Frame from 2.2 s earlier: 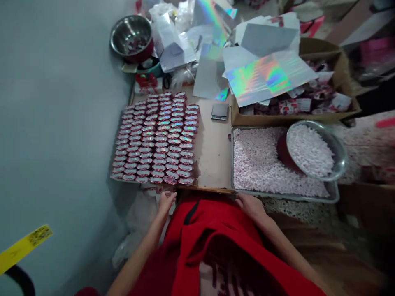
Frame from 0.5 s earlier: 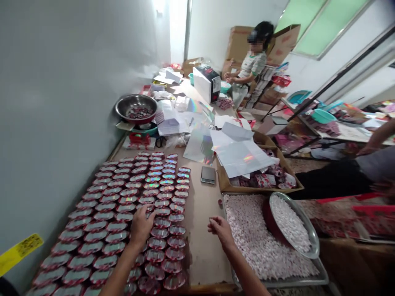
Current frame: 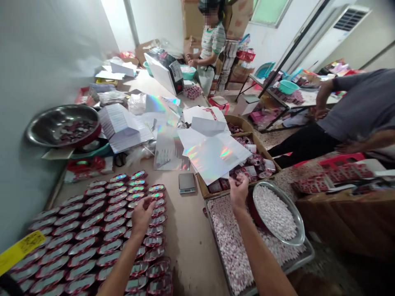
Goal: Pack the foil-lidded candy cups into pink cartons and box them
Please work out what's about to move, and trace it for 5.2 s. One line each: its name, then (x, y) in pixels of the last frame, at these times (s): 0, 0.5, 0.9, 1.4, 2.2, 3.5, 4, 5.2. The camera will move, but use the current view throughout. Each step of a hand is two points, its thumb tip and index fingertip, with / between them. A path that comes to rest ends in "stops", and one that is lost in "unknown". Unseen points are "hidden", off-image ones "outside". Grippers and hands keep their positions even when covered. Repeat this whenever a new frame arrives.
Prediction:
holographic sticker sheet: (217, 156) (213, 156) (225, 180) (210, 205) (194, 218) (215, 155) (217, 161) (217, 161)
small holographic sticker: hidden hidden hidden hidden hidden (245, 188) (198, 242) outside
left hand: (156, 200)/(153, 198) (182, 180)/(179, 179) (200, 155)/(190, 148) (193, 182)/(183, 170) (206, 194)/(207, 195) (229, 141)/(230, 137) (180, 238)/(193, 238) outside
right hand: (231, 176)/(239, 173) (234, 154)/(235, 155) (244, 163)/(243, 162) (231, 180)/(236, 166) (211, 192)/(209, 192) (249, 189)/(252, 191) (211, 242)/(214, 242) outside

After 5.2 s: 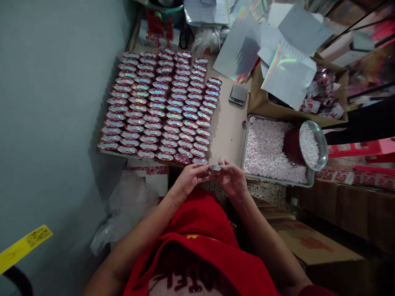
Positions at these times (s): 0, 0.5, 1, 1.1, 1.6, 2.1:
small holographic sticker: (215, 168) (205, 171) (192, 174) (191, 176) (182, 160) (181, 160)
left hand: (210, 167)/(208, 168) (193, 164)/(199, 171) (188, 174)/(185, 176) (185, 176)/(183, 178) (176, 156)/(175, 158) (175, 156)/(174, 157)
right hand: (222, 168)/(224, 169) (214, 172)/(217, 173) (201, 174)/(207, 176) (198, 176)/(203, 179) (188, 158)/(189, 162) (188, 160)/(188, 163)

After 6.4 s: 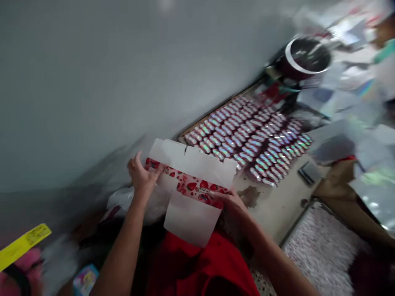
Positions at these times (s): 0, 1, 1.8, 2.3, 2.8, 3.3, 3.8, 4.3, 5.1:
stack of flat pink cartons: (191, 189) outside outside outside stops
pink strawberry carton: hidden hidden outside outside (293, 221) (302, 234) (280, 221) (260, 209) (263, 209)
left hand: (167, 165)/(146, 153) outside/(394, 186) outside outside (302, 190)/(306, 185) (297, 226)/(289, 223) (290, 236)/(280, 230) (263, 213)/(255, 212) (254, 207)/(258, 202)
right hand: (210, 196)/(209, 192) outside outside outside (387, 232)/outside (311, 227)/(308, 224) (283, 193)/(279, 192) (278, 215)/(289, 205) (271, 215)/(269, 207)

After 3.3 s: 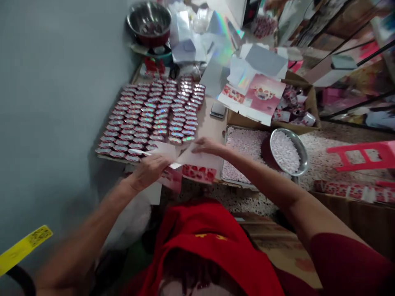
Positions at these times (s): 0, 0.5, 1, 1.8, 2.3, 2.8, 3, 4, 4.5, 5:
pink strawberry carton: (179, 164) (169, 167) (177, 166) (188, 163) (186, 165) (188, 163) (189, 164) (197, 204) (199, 202) (209, 155)
left hand: (170, 162)/(171, 163) (190, 169)/(188, 170) (190, 165)/(187, 168) (179, 166)/(181, 161) (171, 159)/(173, 161) (171, 160)/(172, 159) (172, 160)/(174, 159) (170, 198)/(174, 199) (171, 195)/(177, 197) (187, 156)/(186, 148)
right hand: (189, 154)/(191, 154) (166, 145)/(167, 146) (184, 161)/(188, 148) (197, 162)/(195, 157) (201, 163)/(188, 161) (185, 161)/(186, 153) (189, 166)/(188, 149) (195, 204)/(193, 196) (202, 196)/(193, 192) (212, 178)/(199, 174)

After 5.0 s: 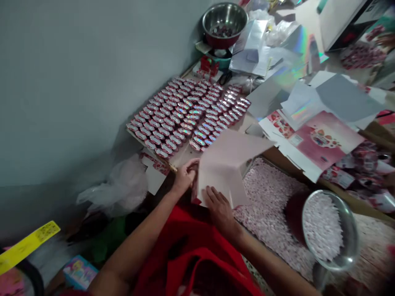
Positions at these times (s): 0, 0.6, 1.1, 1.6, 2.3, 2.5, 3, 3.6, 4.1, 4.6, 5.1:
bunch of foil-lidded candy cups: (178, 148) (165, 148) (169, 158) (177, 161) (142, 158) (139, 156) (213, 166) (219, 161) stops
bunch of foil-lidded candy cups: hidden (178, 142) (178, 142) (178, 142) (169, 144) (166, 143) (228, 172) (231, 171) stops
bunch of foil-lidded candy cups: (197, 143) (197, 143) (197, 143) (197, 143) (197, 143) (197, 143) (197, 143) (198, 144) (198, 146) (192, 154) (186, 156)
bunch of foil-lidded candy cups: (209, 147) (209, 147) (209, 147) (209, 147) (209, 147) (209, 147) (209, 147) (209, 147) (210, 146) (205, 150) (201, 162)
left hand: (196, 169)/(200, 160) (160, 154)/(168, 150) (176, 166)/(182, 163) (180, 166)/(187, 164) (145, 164)/(144, 151) (143, 162)/(140, 146) (209, 172)/(217, 158) (208, 163)/(214, 154) (196, 151)/(198, 147) (192, 153)/(196, 145) (192, 159)/(190, 141)
right hand: (212, 204)/(201, 192) (178, 166)/(179, 160) (171, 148)/(176, 139) (182, 150)/(182, 138) (166, 147)/(173, 137) (164, 144)/(170, 137) (220, 173)/(232, 166) (220, 171)/(225, 164) (206, 148)/(207, 140) (205, 150)/(206, 143) (200, 163)/(210, 152)

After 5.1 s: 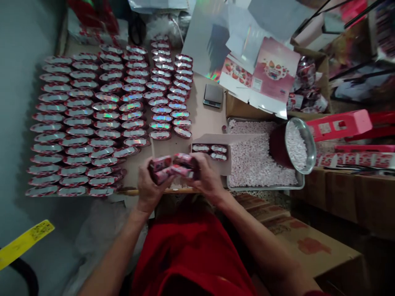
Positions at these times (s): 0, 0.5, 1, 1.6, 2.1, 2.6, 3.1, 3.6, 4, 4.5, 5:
pink strawberry carton: (211, 156) (211, 156) (211, 156) (202, 164) (196, 168) (196, 170) (199, 168) (193, 167) (193, 165) (195, 169) (199, 169)
bunch of foil-lidded candy cups: (162, 170) (209, 176) (192, 165) (184, 173) (184, 173) (184, 173) hidden hidden hidden hidden hidden
bunch of foil-lidded candy cups: (185, 166) (218, 166) (210, 166) (200, 173) (200, 173) (200, 173) hidden hidden hidden hidden hidden
left hand: (175, 174)/(156, 157) (216, 181)/(225, 169) (202, 171)/(207, 161) (188, 161)/(182, 151) (194, 172)/(185, 158) (184, 166)/(183, 153) (194, 182)/(195, 161) (205, 196)/(203, 190) (213, 191)/(210, 184) (189, 189)/(183, 185) (189, 182)/(182, 173)
right hand: (186, 173)/(190, 154) (220, 172)/(217, 161) (220, 172)/(219, 159) (213, 169)/(226, 155) (207, 172)/(213, 157) (217, 165)/(213, 153) (196, 191)/(194, 167) (200, 180)/(194, 159) (200, 179)/(194, 158) (200, 182)/(195, 165) (181, 188)/(179, 182)

